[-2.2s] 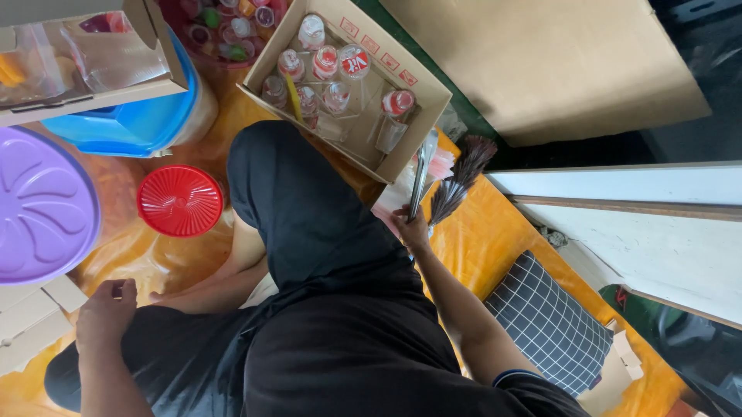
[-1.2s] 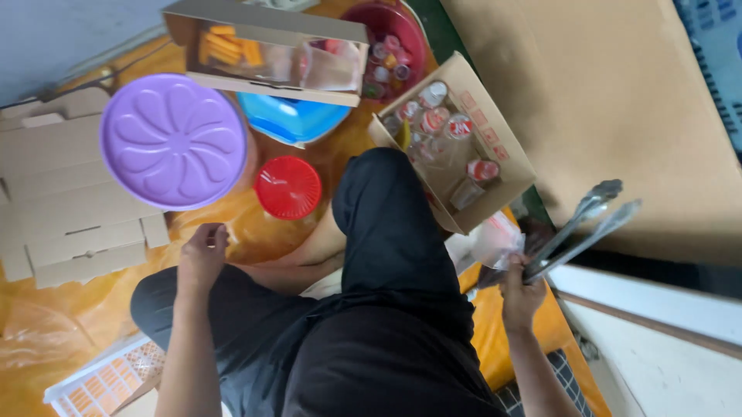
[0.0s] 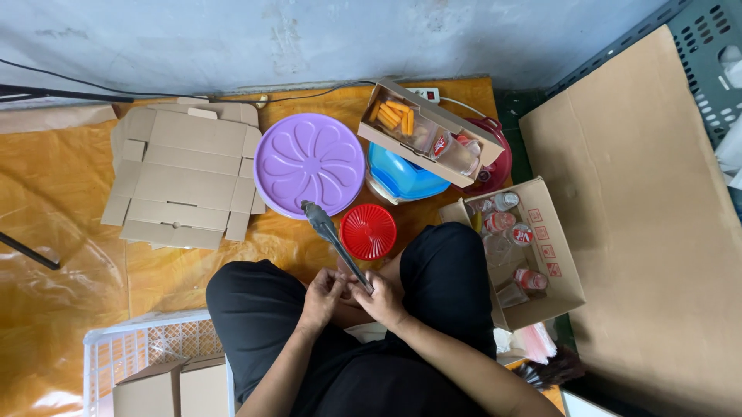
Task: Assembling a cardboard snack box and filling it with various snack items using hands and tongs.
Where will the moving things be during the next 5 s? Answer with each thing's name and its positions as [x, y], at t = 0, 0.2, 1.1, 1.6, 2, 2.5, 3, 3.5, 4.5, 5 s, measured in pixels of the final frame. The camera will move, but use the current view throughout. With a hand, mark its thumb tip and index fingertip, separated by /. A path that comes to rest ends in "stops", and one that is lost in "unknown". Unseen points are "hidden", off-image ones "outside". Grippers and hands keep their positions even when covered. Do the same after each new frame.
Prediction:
metal tongs: [337, 244] [343, 240] [472, 225] [480, 220] [474, 220] [475, 220] [500, 229] [458, 228] [388, 227] [394, 249]
small clear zip bag: [347, 276] [348, 270] [420, 255] [424, 249] [420, 249] [422, 250] [430, 252] [414, 262] [338, 264] [309, 254]
round red ribbed lid: [368, 232] [368, 232] [368, 232] [368, 230] [367, 231] [366, 231] [332, 215] [309, 189] stops
left hand: [345, 276]/[345, 280] [349, 280]/[346, 283] [346, 246]/[333, 249] [348, 236]/[337, 240] [344, 237]/[340, 238] [343, 242]/[339, 242] [303, 233]/[298, 235] [298, 226]/[280, 223] [331, 264]/[326, 262] [300, 251]/[295, 254]
right hand: [347, 284]/[357, 285] [355, 280]/[359, 281] [442, 265]/[444, 266] [443, 259]/[444, 257] [440, 260]/[441, 257] [440, 262]/[442, 258] [452, 268]/[453, 265] [429, 271]/[432, 268] [402, 277]/[404, 270] [409, 274]/[413, 252]

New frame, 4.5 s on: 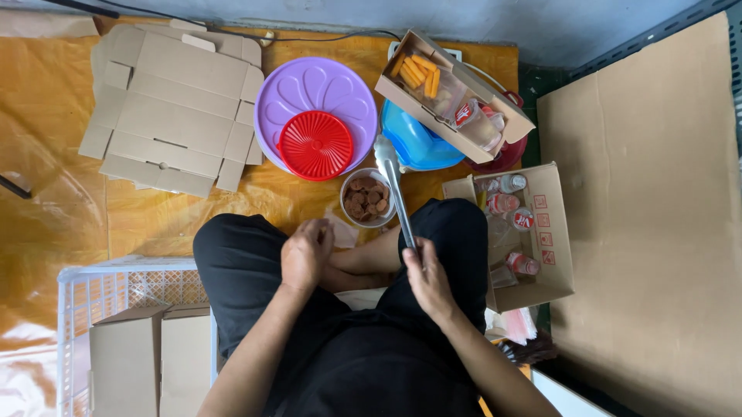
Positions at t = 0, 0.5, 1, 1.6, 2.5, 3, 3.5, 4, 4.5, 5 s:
metal tongs: [397, 197] [399, 220] [393, 210] [394, 208] [383, 249] [385, 247] [406, 224] [392, 225] stops
small clear zip bag: [339, 229] [309, 215] [315, 217] [317, 217] [315, 213] [313, 211] [315, 210] [318, 213] stops
round brown cookie: hidden hidden hidden [371, 189] [323, 213] hidden hidden hidden hidden hidden
left hand: [331, 228]/[327, 225] [299, 210]/[294, 214] [305, 211]/[299, 214] [307, 211]/[302, 214] [311, 207]/[307, 207] [307, 206]/[304, 206] [307, 206]/[302, 207] [309, 208]/[305, 208] stops
right hand: [405, 251]/[408, 243] [411, 248]/[417, 226] [407, 236]/[410, 212] [412, 233]/[413, 212] [420, 282]/[408, 258] [417, 283]/[410, 253] [424, 243]/[423, 221] [408, 242]/[408, 223] stops

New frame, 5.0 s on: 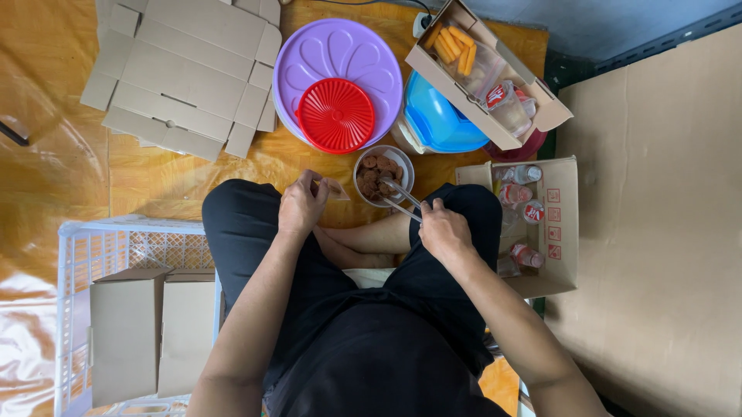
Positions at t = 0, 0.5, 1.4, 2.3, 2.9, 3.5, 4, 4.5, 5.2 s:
metal tongs: [407, 204] [406, 204] [392, 226] [422, 194] [406, 190] [436, 203] [407, 218] [416, 210] [432, 170]
small clear zip bag: [332, 189] [330, 189] [329, 188] [332, 190] [332, 191] [331, 189] [329, 187] [330, 184] [355, 202]
round brown cookie: hidden [383, 188] [335, 190] hidden hidden hidden hidden hidden hidden
round brown cookie: hidden hidden hidden hidden [378, 193] [373, 182] [337, 189] hidden hidden
left hand: [324, 183]/[318, 181] [325, 184]/[319, 182] [326, 183]/[320, 183] [325, 184]/[319, 181] [325, 185]/[321, 184] [324, 182]/[318, 182] [324, 179]/[319, 181] [320, 177]/[314, 184] [344, 177]/[348, 182]
right hand: [423, 225]/[425, 205] [422, 224]/[424, 210] [428, 258]/[416, 233] [448, 205]/[441, 189] [432, 193]/[426, 188] [469, 222]/[459, 204] [446, 246]/[436, 223] [454, 243]/[443, 214] [439, 224]/[437, 205]

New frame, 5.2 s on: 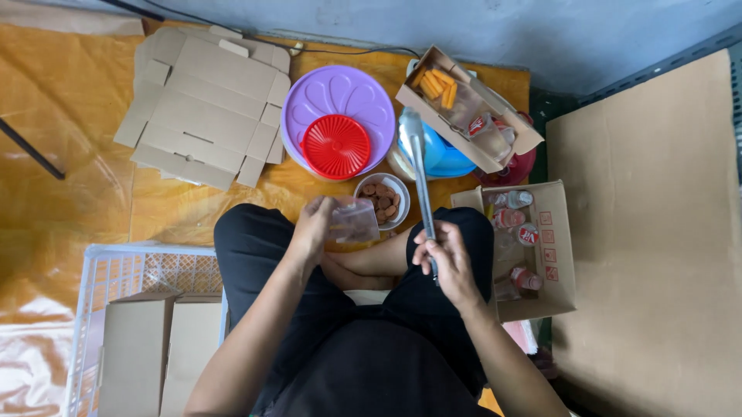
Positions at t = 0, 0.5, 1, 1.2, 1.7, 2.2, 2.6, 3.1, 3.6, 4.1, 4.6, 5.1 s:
metal tongs: [422, 191] [403, 169] [410, 141] [417, 151] [438, 161] [578, 201] [583, 235] [569, 233] [553, 227] [565, 200] [537, 201] [523, 206]
small clear zip bag: [352, 221] [347, 241] [365, 234] [366, 227] [384, 221] [422, 147] [442, 98] [444, 93] [451, 99] stops
round red ribbed lid: [336, 147] [336, 147] [336, 147] [336, 147] [336, 147] [336, 147] [336, 147] [336, 147] [336, 147] [336, 147] [333, 147] [365, 205]
left hand: [343, 198]/[347, 204] [330, 223]/[334, 233] [346, 208]/[348, 214] [356, 220]/[352, 222] [379, 237]/[374, 221] [401, 128]/[407, 133] [433, 84]/[429, 86] [439, 91]/[418, 65] [428, 116]/[430, 103] [312, 160]/[290, 167] [306, 162]/[300, 168] [336, 209]/[328, 213]
right hand: [431, 239]/[428, 223] [392, 223]/[403, 216] [385, 208]/[395, 205] [391, 214]/[400, 212] [403, 212]/[414, 213] [502, 228]/[512, 235] [518, 254]/[523, 261] [511, 255]/[515, 261] [504, 255]/[505, 261] [512, 215]/[512, 225] [489, 228]/[490, 234] [480, 242]/[476, 245]

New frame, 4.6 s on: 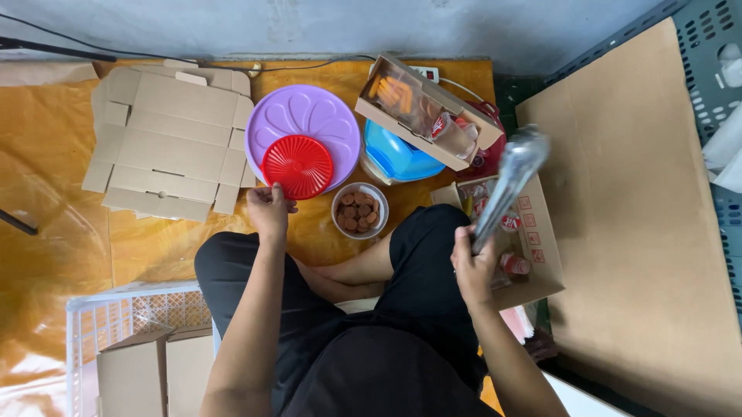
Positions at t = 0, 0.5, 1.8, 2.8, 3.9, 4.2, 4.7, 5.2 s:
metal tongs: [503, 195] [489, 202] [521, 199] [507, 284] hidden hidden hidden hidden
round red ribbed lid: [298, 167] [339, 219] [357, 212] stops
long cardboard snack box: [427, 114] [427, 114] [427, 114] [426, 111] [427, 116] [427, 120] [316, 153] [299, 156]
left hand: [274, 185]/[270, 191] [311, 227]/[304, 231] [333, 214]/[320, 218] [383, 57]/[379, 56] [384, 59]/[371, 70] [383, 71]/[371, 76] [239, 149]/[243, 148] [236, 168]/[232, 161]
right hand: [461, 227]/[463, 233] [453, 242]/[451, 246] [484, 221]/[479, 230] [503, 289]/[496, 292] [532, 136]/[504, 142] [494, 117]/[489, 132] [380, 126]/[385, 119] [368, 132]/[370, 138]

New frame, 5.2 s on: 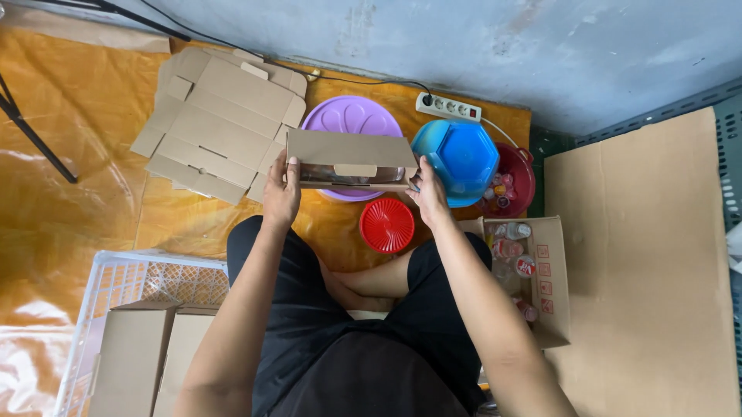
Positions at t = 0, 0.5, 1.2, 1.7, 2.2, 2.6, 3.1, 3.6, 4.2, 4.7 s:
long cardboard snack box: [350, 160] [354, 160] [358, 158] stops
left hand: [293, 158]/[287, 151] [300, 174]/[291, 148] [345, 184]/[306, 148] [341, 159]/[314, 142] [339, 158]/[313, 142] [339, 169]/[313, 148] [335, 182]/[314, 155] [346, 185]/[331, 156] [345, 185]/[342, 176] [345, 183]/[345, 178]
right hand: [423, 150]/[417, 157] [413, 176]/[417, 156] [385, 183]/[390, 164] [398, 190]/[396, 183] [381, 181]/[381, 166] [385, 186]/[385, 171] [385, 186]/[392, 168] [380, 184]/[385, 173] [380, 183]/[381, 180] [374, 186]/[378, 182]

